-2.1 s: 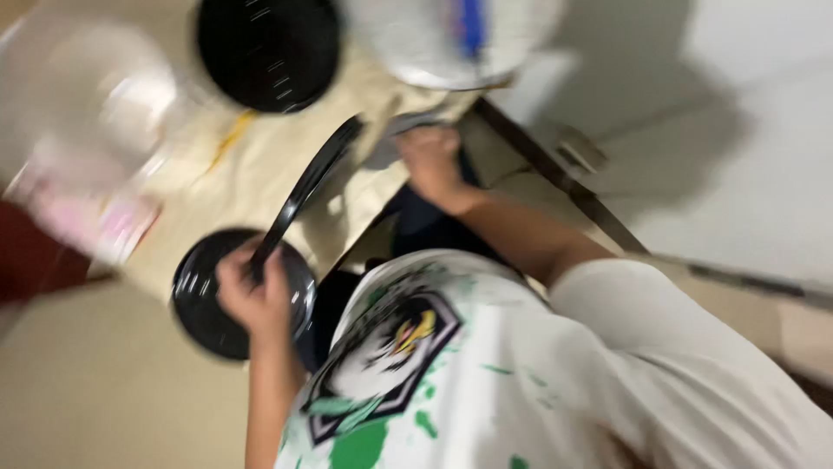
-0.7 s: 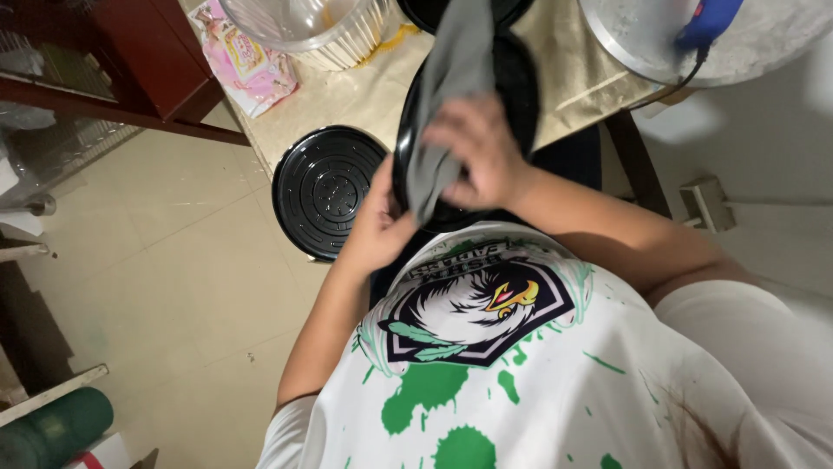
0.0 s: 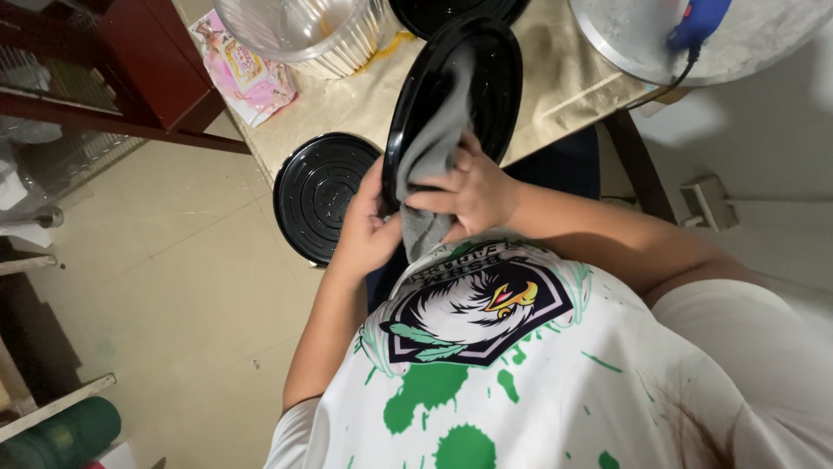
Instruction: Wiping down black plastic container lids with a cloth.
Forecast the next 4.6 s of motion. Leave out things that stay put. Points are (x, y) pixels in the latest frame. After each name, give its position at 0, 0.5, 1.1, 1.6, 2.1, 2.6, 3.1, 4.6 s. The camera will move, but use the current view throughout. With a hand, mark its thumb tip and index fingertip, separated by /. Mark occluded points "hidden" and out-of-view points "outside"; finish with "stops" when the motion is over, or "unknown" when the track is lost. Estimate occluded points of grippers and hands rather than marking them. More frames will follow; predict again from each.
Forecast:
black round plastic lid: (456, 117) (458, 129) (478, 133) (455, 151) (465, 162) (453, 197) (465, 176) (460, 178)
gray cloth: (432, 163) (514, 74) (424, 129) (461, 79) (491, 74) (443, 164) (422, 190) (406, 170)
left hand: (414, 212)/(399, 154) (419, 222)/(424, 176) (421, 212)/(408, 159) (427, 206)/(411, 154) (429, 224)/(431, 177) (433, 228)/(435, 195) (440, 220)/(428, 223) (431, 210)/(427, 189)
right hand: (433, 233)/(415, 194) (492, 102)/(505, 64) (441, 220)/(412, 211) (454, 124)/(465, 60) (499, 81)/(486, 79) (446, 160)/(459, 165) (427, 185)/(449, 172) (420, 162)/(447, 167)

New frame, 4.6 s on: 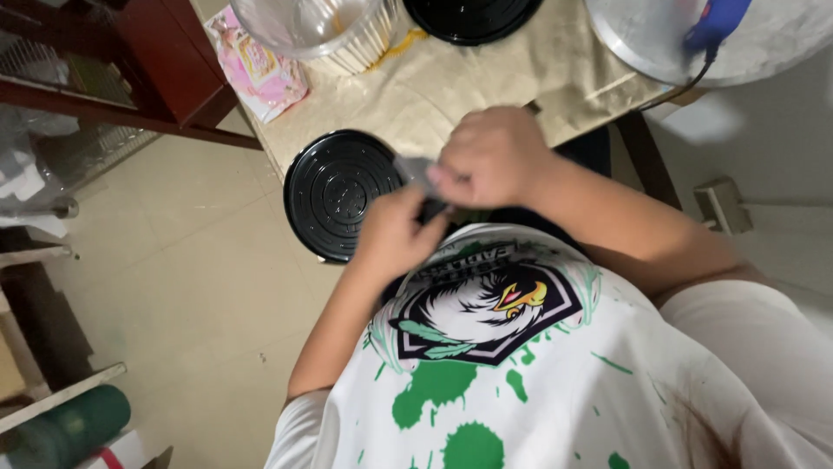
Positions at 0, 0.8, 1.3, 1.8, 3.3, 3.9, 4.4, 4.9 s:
black round plastic lid: (471, 182) (475, 191) (440, 193) (434, 193) (439, 207) (388, 137) (448, 144) (456, 140)
gray cloth: (418, 173) (415, 187) (487, 114) (469, 126) (475, 180) (538, 83) (517, 79) (477, 197)
left hand: (442, 214)/(438, 192) (449, 225)/(437, 223) (395, 222)/(392, 205) (401, 220)/(399, 203) (402, 218)/(401, 207) (290, 188)/(281, 172) (378, 170)/(376, 155) (431, 198)/(415, 161)
right hand: (432, 165)/(459, 170) (429, 191)/(460, 188) (491, 122)/(516, 140) (475, 139)/(497, 149) (478, 185)/(479, 177) (573, 56)/(542, 37) (507, 82)/(536, 87) (494, 198)/(469, 186)

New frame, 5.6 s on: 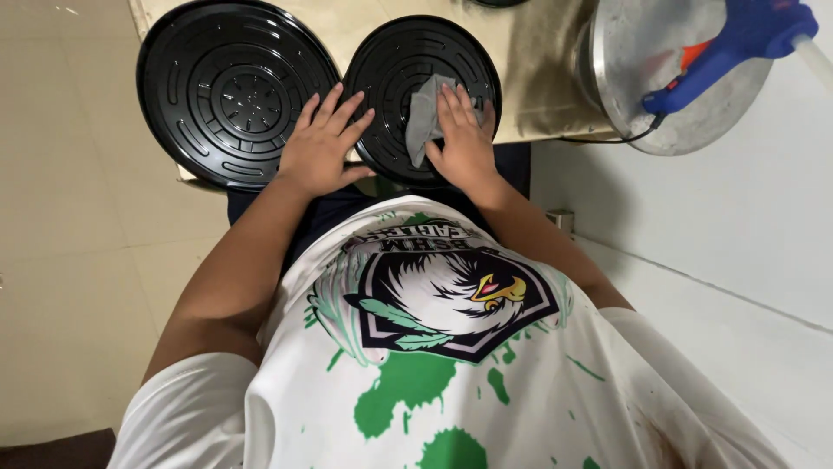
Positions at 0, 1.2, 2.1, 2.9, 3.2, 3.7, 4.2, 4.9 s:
gray cloth: (431, 117) (442, 123) (422, 72) (451, 107) (446, 106) (504, 100) (425, 106) (411, 90)
left hand: (372, 174)/(371, 112) (357, 167)/(367, 111) stops
right hand: (430, 145)/(441, 94) (438, 145)/(453, 128) (407, 103)/(423, 103) (441, 110)/(458, 120) (446, 93)/(461, 68) (591, 32)/(517, 34) (424, 134)/(432, 95) (399, 112)/(398, 91)

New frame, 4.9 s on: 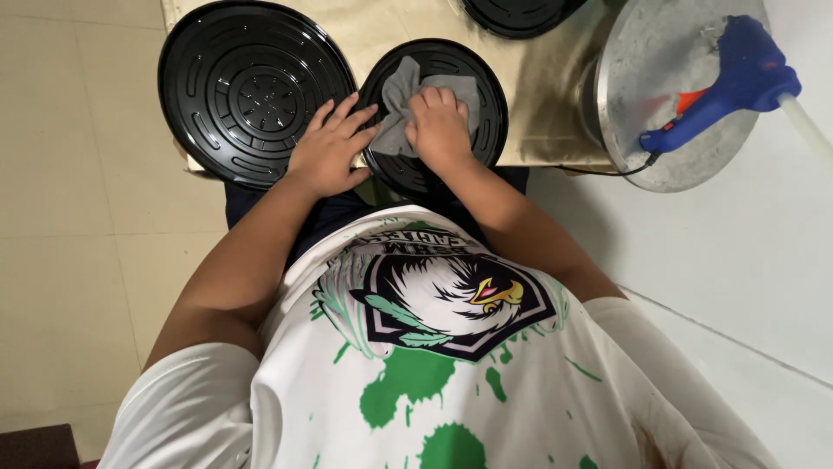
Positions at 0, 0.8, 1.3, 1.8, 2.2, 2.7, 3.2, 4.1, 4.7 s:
gray cloth: (424, 107) (442, 118) (436, 109) (423, 125) (425, 117) (454, 129) (425, 107) (437, 162) (444, 108)
left hand: (364, 175)/(374, 131) (367, 174)/(383, 125) (366, 172)/(382, 123) (365, 173)/(382, 123) (365, 169)/(382, 122) (365, 172)/(374, 106) stops
right hand: (411, 126)/(412, 106) (455, 138)/(444, 99) (440, 110)/(446, 96) (422, 151)/(411, 144) (414, 139)/(441, 98) (440, 156)/(461, 113) (412, 139)/(429, 75) (442, 190)/(435, 172) (447, 117)/(451, 95)

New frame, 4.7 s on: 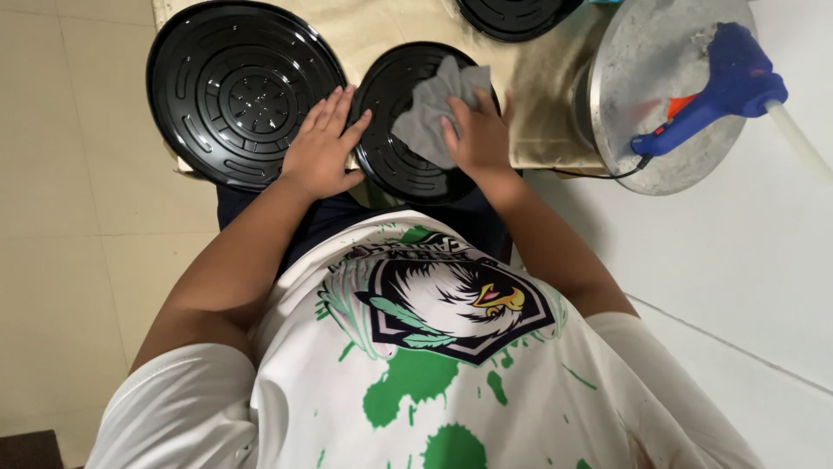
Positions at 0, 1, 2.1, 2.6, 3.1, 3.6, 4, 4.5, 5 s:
gray cloth: (440, 111) (428, 165) (419, 132) (441, 120) (411, 112) (435, 65) (393, 69) (390, 96) (452, 74)
left hand: (359, 176)/(370, 112) (361, 175)/(368, 108) (363, 174)/(368, 108) (365, 173)/(371, 111) (363, 174)/(364, 120) (363, 173)/(368, 109) (362, 177)/(363, 107) (365, 177)/(357, 102) (365, 175)/(386, 126)
right hand: (443, 120)/(447, 98) (433, 181)/(431, 172) (409, 165)/(397, 135) (414, 150)/(443, 99) (405, 151)/(399, 114) (415, 83)/(448, 42) (380, 83)/(393, 48) (368, 136)/(373, 102) (443, 85)/(484, 52)

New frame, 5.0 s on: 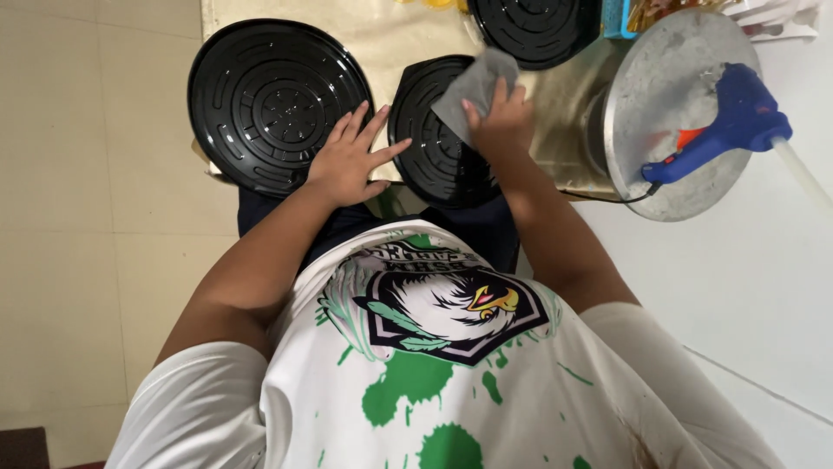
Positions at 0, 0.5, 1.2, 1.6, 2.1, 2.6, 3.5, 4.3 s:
black round plastic lid: (454, 132) (445, 132) (447, 140) (463, 139) (445, 113) (446, 112) (445, 147) (450, 148)
gray cloth: (474, 95) (475, 108) (412, 113) (499, 118) (472, 84) (453, 76) (425, 100) (539, 138)
left hand: (387, 187)/(411, 141) (382, 188)/(407, 148) (380, 190)/(399, 122) (386, 186)/(413, 146) (386, 186)/(406, 152) (384, 189)/(404, 150) (379, 190)/(404, 145) (384, 188)/(409, 144)
right hand: (465, 105)/(506, 77) (465, 119)/(487, 89) (407, 139)/(410, 91) (496, 116)/(517, 95) (463, 90)/(493, 61) (442, 95)/(449, 47) (429, 136)/(430, 74) (545, 156)/(546, 152)

